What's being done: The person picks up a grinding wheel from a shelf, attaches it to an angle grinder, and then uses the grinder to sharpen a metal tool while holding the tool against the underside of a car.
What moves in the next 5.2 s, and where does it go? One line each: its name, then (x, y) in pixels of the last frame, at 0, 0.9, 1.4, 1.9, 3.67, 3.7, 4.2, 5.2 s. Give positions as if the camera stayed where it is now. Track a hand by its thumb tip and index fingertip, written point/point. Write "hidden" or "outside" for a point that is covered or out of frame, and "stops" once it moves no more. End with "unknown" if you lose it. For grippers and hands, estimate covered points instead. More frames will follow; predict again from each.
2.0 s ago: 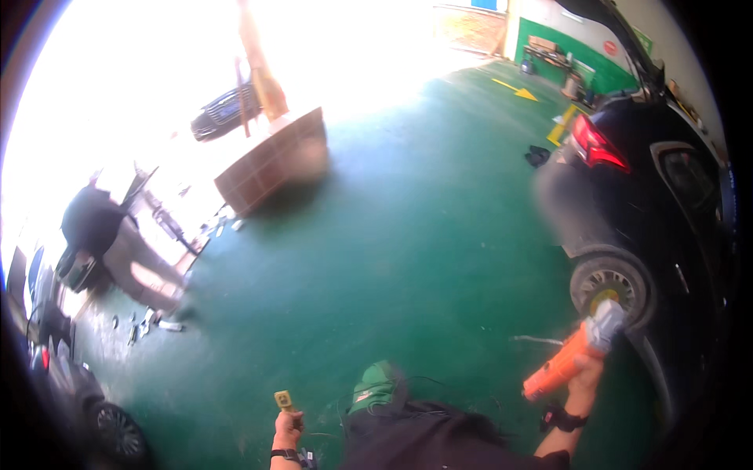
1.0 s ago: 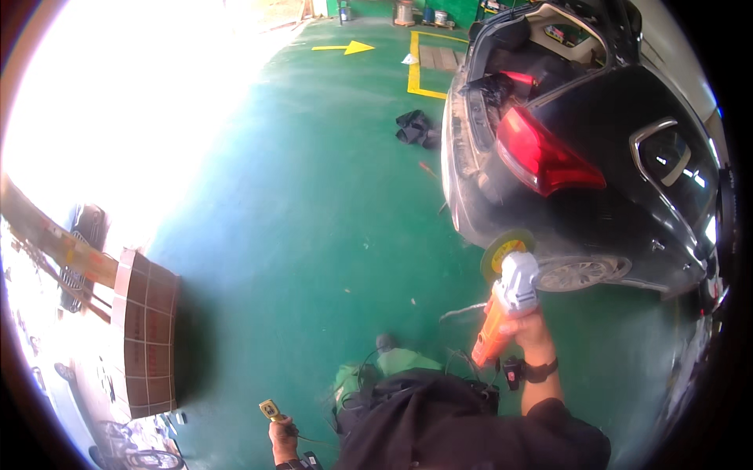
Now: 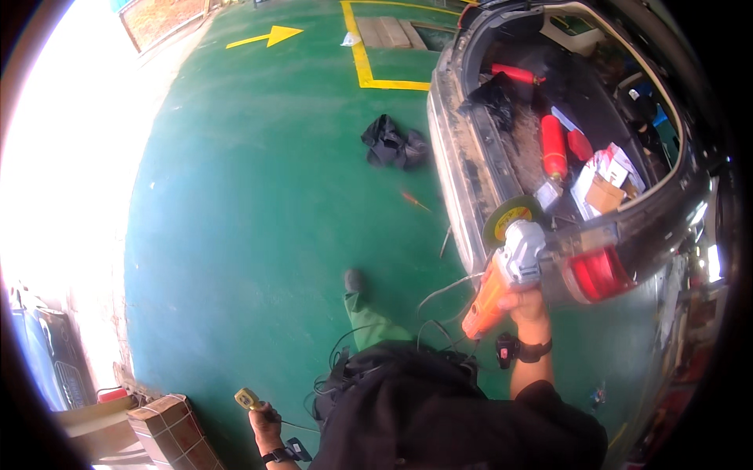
orange angle grinder: (504, 275) outside (223, 29) (144, 99) (191, 194) (193, 196) (229, 156) (272, 252)
yellow extension socket with white cord: (247, 399) (193, 217) (179, 209) (200, 182) (321, 123) (321, 125) (274, 155) (324, 184)
left hand: (264, 402)/(261, 403) (209, 223)/(205, 223) (194, 195)/(193, 201) (202, 162)/(199, 171) (308, 128)/(305, 131) (307, 127)/(305, 130) (260, 151)/(257, 156) (316, 184)/(313, 182)
right hand: (502, 306)/(495, 260) (355, 42)/(358, 41) (244, 34)/(234, 41) (144, 91)/(137, 111) (185, 204)/(197, 222) (185, 205)/(198, 223) (217, 173)/(233, 191) (269, 255)/(266, 264)

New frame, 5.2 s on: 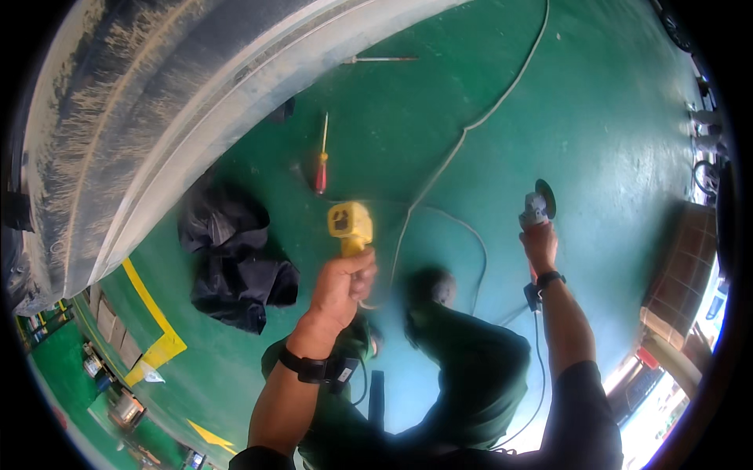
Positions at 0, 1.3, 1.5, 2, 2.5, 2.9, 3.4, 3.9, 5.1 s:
orange angle grinder: (538, 233) (509, 251) stops
yellow extension socket with white cord: (349, 223) (304, 153) (263, 192) (297, 179) (340, 141) (344, 147) (383, 137) (423, 140) (439, 168)
black power plug: (299, 174) (291, 182) (290, 183) (303, 157) (372, 203) (336, 212) (337, 211) (380, 212) hidden
left hand: (366, 248)/(366, 259) (315, 186)/(306, 171) (277, 222)/(261, 197) (285, 205)/(278, 172) (321, 162)/(328, 137) (319, 169)/(320, 145) (343, 164)/(340, 149) (375, 169)/(371, 160) (410, 202)/(404, 165)
right hand: (524, 235)/(540, 229) (343, 175)/(349, 167) (303, 182)/(310, 172) (321, 160)/(321, 156) (396, 162)/(399, 155) (385, 168)/(396, 166) (393, 166)/(403, 168) (419, 167)/(431, 174) (438, 177)/(438, 158)

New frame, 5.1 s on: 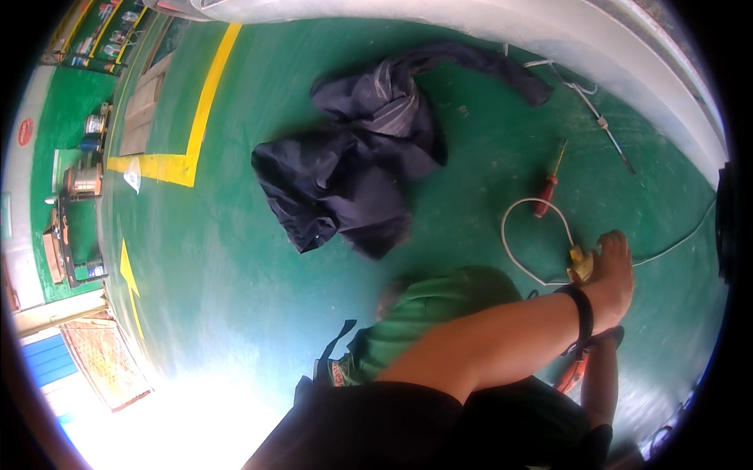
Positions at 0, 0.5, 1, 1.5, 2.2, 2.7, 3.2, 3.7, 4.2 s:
yellow extension socket with white cord: (580, 263) (584, 265) (579, 263) (579, 245) (596, 241) (609, 246) (604, 240) (600, 289) (600, 289)
black power plug: hidden hidden hidden hidden (634, 257) (620, 263) (601, 240) hidden hidden
left hand: (576, 273)/(598, 241) (577, 271)/(607, 244) (570, 261)/(590, 236) (570, 259)/(570, 232) (611, 218)/(579, 227) (631, 215)/(592, 227) (616, 227)/(593, 209) (585, 239)/(572, 200) (570, 278)/(571, 247)
right hand: (588, 271)/(599, 257) (583, 253)/(603, 238) (578, 262)/(598, 244) (572, 250)/(599, 244) (630, 271)/(648, 259) (621, 263)/(620, 273) (603, 245)/(599, 251) (581, 269)/(582, 269) (597, 229)/(600, 222)

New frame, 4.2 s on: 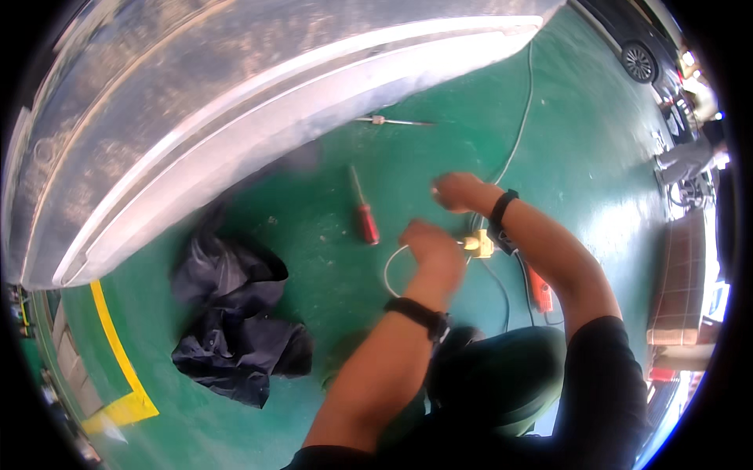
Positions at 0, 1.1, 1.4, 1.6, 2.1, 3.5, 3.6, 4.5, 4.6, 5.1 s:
red-handled screwdriver: (364, 209) (364, 209) (343, 212) (338, 210) hidden (406, 117) (411, 112) (394, 129) (392, 129) (411, 116)
dark navy work jacket: (235, 315) (235, 315) (232, 303) (232, 307) (291, 267) (292, 248) (292, 248) (330, 189) stops
long metal rod tool: (381, 120) (381, 120) (381, 120) (381, 120) (400, 117) (387, 115) (392, 111) (377, 125) (376, 125) (384, 119)
left hand: (446, 255)/(425, 236) (274, 269)/(240, 256) (244, 305)/(198, 293) (247, 302)/(225, 296) (331, 253)/(304, 247) (313, 243)/(300, 222) (309, 229)/(295, 210) (307, 209)/(284, 182) (308, 198)/(290, 168) unknown
right hand: (437, 198)/(436, 190) (403, 148)/(400, 136) (336, 214)/(319, 215) (342, 209)/(330, 207) (407, 121)/(406, 118) (407, 132)/(413, 135) (415, 124)/(421, 131) (394, 146)/(401, 147) (394, 147)/(400, 147) (413, 135)/(417, 131)

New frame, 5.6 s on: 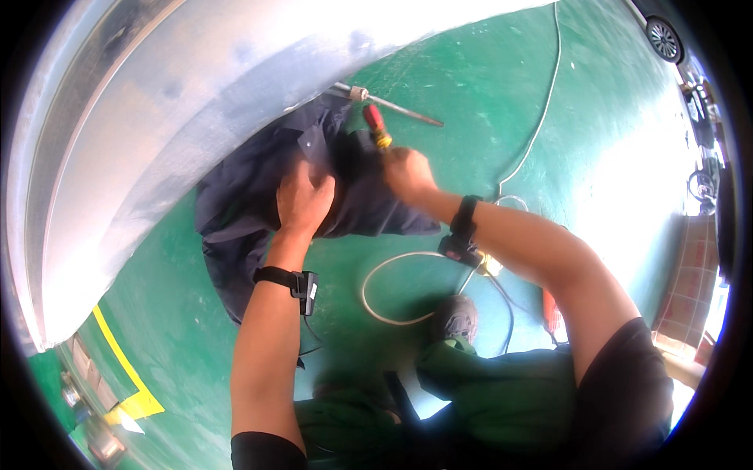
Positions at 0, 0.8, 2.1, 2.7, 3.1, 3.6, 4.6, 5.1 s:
orange angle grinder: (551, 301) (551, 301) (551, 301) (551, 301) (551, 301) (551, 301) (552, 279) (498, 154)
red-handled screwdriver: (382, 139) (365, 139) stops
dark navy work jacket: (304, 188) (296, 183) (290, 197) (300, 204) (288, 208) stops
long metal rod tool: (362, 95) (362, 95) (362, 95) (362, 92) (369, 92) (369, 92) (392, 105) (392, 105)
left hand: (329, 176)/(315, 170) (328, 204)/(317, 196) (255, 234)/(253, 227) (300, 202)/(276, 156) (318, 149)/(294, 115) (338, 170)/(312, 147) (407, 126)/(386, 117) (516, 207)/(499, 222)
right hand: (384, 170)/(389, 166) (376, 168)/(387, 153) (374, 299)/(397, 290) (407, 124)/(413, 111) (366, 120)/(369, 91) (375, 121)/(381, 93) (537, 282)/(553, 275) (485, 138)/(476, 144)

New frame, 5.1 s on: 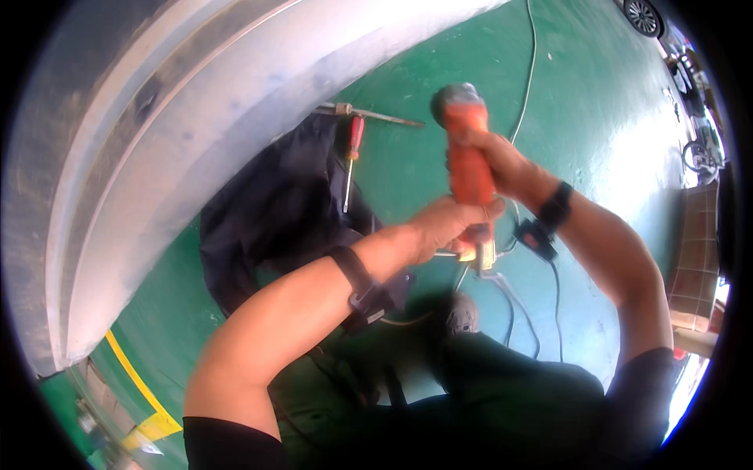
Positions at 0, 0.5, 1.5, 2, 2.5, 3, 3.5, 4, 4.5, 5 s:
orange angle grinder: (468, 153) (370, 146) (331, 159) (317, 156) stops
left hand: (495, 200)/(483, 217) (376, 194)/(352, 172) (336, 201)/(345, 199) (328, 187)/(323, 188) (316, 184)/(311, 185) (313, 181)/(309, 182) (314, 181)/(310, 180) (314, 182)/(312, 183) stops
right hand: (460, 139)/(453, 146) (354, 122)/(361, 126) (317, 121)/(318, 127) (311, 115)/(309, 124) (303, 117)/(301, 122) (303, 115)/(301, 120) stops

